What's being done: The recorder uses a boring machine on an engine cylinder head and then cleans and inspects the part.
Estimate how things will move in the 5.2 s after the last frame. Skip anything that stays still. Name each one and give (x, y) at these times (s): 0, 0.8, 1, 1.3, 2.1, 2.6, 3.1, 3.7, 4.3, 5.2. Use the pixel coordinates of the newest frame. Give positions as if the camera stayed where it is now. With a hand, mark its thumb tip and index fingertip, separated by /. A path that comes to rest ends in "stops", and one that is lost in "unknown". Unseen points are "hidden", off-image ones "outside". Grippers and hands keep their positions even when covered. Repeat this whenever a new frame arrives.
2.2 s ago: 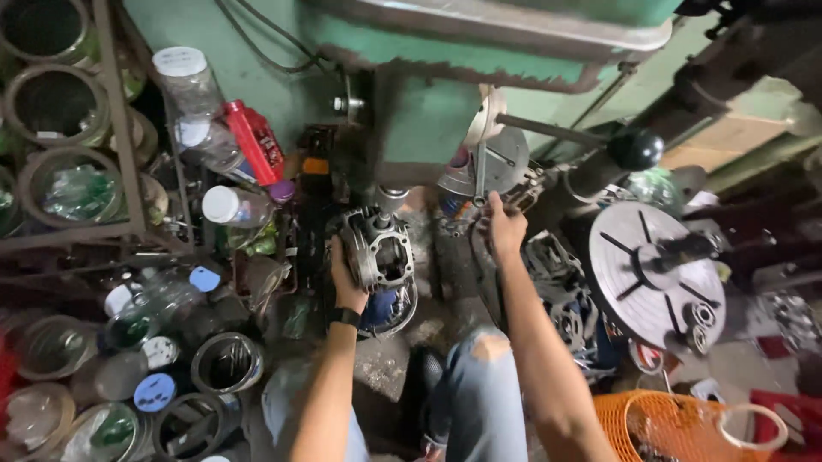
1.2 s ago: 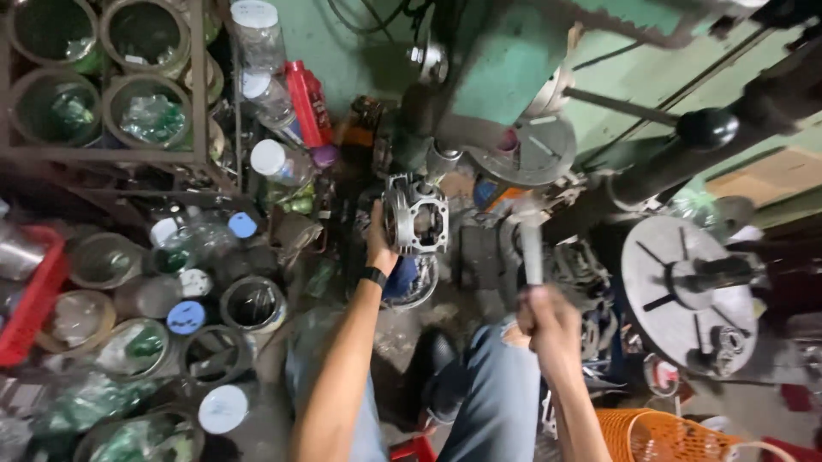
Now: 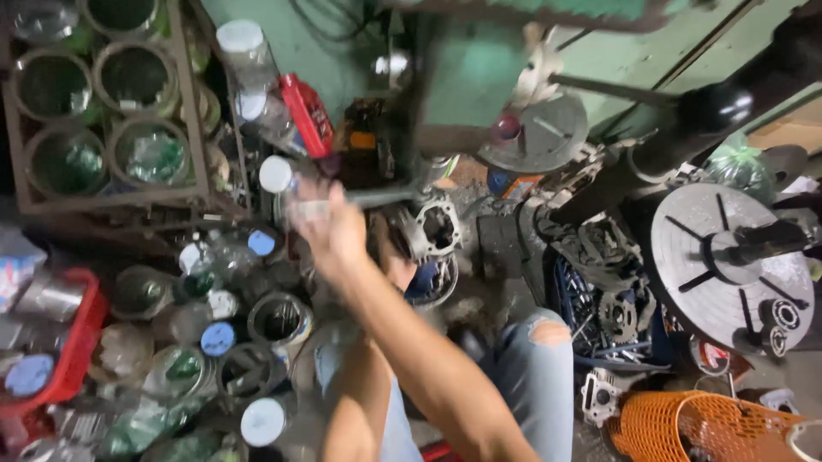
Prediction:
finned aluminium cylinder head: (428, 227) (434, 244) (435, 221) (427, 253) (402, 297) (410, 316) (480, 310) (460, 341) (421, 335) (401, 334)
long steel wrench: (370, 199) (382, 192) (386, 190) (468, 288) (507, 288) (534, 120) (524, 129) stops
left hand: (385, 224)/(408, 213) (393, 228)/(419, 214) (414, 259)/(426, 239) (386, 246)/(407, 236) (366, 293)/(386, 287) (419, 349)/(371, 308) (441, 360)/(407, 318) (464, 336)/(445, 282) (398, 321)/(393, 291) (372, 335)/(374, 330)
right hand: (340, 182)/(318, 180) (426, 207)/(386, 210) (393, 186)/(357, 185) (474, 299)/(455, 308) (519, 326)/(505, 309) (531, 148)/(539, 130) (547, 390)/(581, 291) (493, 318)/(454, 309) (471, 301)/(427, 308) (589, 169)/(598, 163)

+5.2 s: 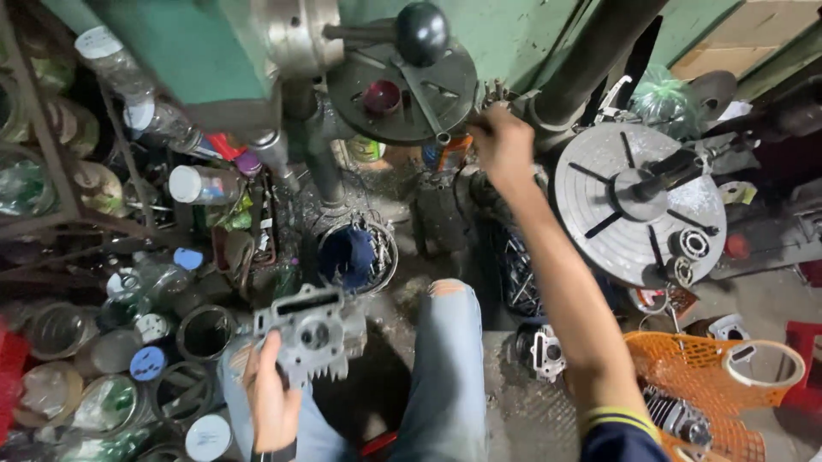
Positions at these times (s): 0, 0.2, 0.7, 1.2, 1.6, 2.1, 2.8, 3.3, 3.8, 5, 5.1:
finned aluminium cylinder head: (310, 335) (310, 359) (319, 322) (320, 324) (300, 326) (317, 323) (311, 351) (317, 349) (315, 293) (229, 290) (241, 284)
dark blue rag: (347, 254) (347, 254) (347, 254) (347, 254) (347, 254) (347, 254) (347, 254) (347, 254) (347, 254) (321, 244) (339, 232)
thin-stemmed engine valve: hidden (459, 86) (424, 161) (385, 245) (350, 320) (356, 332) (426, 82) (442, 69) stops
left hand: (272, 342)/(279, 336) (268, 360)/(266, 343) (280, 327)/(275, 317) (284, 332)/(282, 327) (294, 325)/(269, 315) (324, 329)/(287, 313) (283, 355)/(272, 342) (283, 334)/(282, 308) (290, 318)/(300, 310) (180, 326)/(206, 294) (194, 326)/(214, 303)
right hand: (471, 128)/(479, 121) (455, 118)/(457, 110) (398, 253)/(397, 239) (364, 313)/(345, 293) (354, 327)/(353, 314) (354, 332)/(353, 328) (410, 136)/(409, 122) (360, 336)/(354, 301) (338, 303)/(345, 281) (363, 242)/(379, 252) (367, 231)/(373, 231)

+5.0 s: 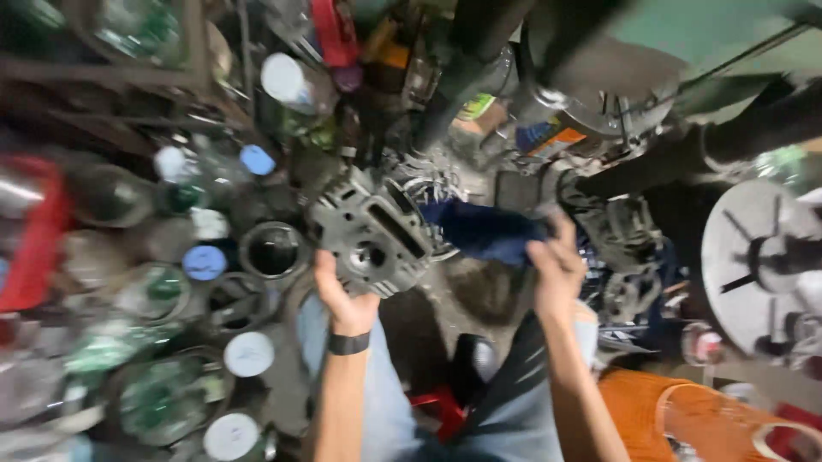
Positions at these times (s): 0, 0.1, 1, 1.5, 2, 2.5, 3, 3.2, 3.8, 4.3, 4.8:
finned aluminium cylinder head: (370, 235) (382, 234) (490, 316) (485, 327) (455, 309) (457, 295) (455, 303) (457, 306) (457, 344) (437, 336) (456, 318)
dark blue rag: (488, 232) (569, 254) (505, 376) (518, 364) (562, 353) (504, 371) (491, 379) (489, 367) (566, 338) (612, 379) (530, 360)
left hand: (321, 255)/(342, 228) (334, 261)/(346, 240) (501, 387)/(398, 295) (501, 384)/(407, 305) (478, 349)/(395, 298) (473, 347)/(380, 280) (463, 355)/(374, 287) (464, 356)/(377, 284) (401, 372)/(400, 331) (428, 384)/(358, 309) (477, 385)/(372, 319)
right hand: (534, 250)/(543, 265) (595, 264)/(591, 262) (493, 397)/(491, 352) (503, 374)/(496, 368) (499, 359)/(479, 332) (482, 380)/(479, 347) (463, 389)/(462, 341) (487, 378)/(479, 344) (536, 330)/(555, 322) (508, 389)/(483, 374) (515, 391)/(493, 357)

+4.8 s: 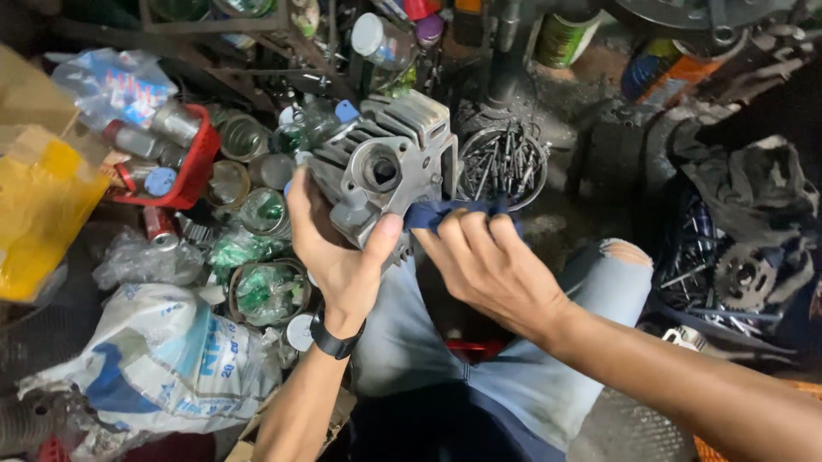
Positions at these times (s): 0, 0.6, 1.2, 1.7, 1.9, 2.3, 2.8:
finned aluminium cylinder head: (383, 167) (400, 170) (415, 193) (425, 213) (428, 197) (442, 228) (427, 249)
dark blue rag: (456, 213) (486, 230) (456, 272) (455, 276) (473, 231) (500, 167) (456, 177)
left hand: (393, 220)/(317, 166) (343, 182)/(331, 145) (385, 251)/(330, 157) (421, 304)/(339, 163) (388, 250)/(371, 190) (370, 239)/(324, 160) (401, 252)/(398, 188)
right hand: (453, 251)/(428, 214) (483, 242)/(501, 202) (487, 250)/(472, 202) (506, 255)/(472, 205) (511, 268)/(472, 204) (518, 225)/(505, 181) (462, 215)/(472, 165)

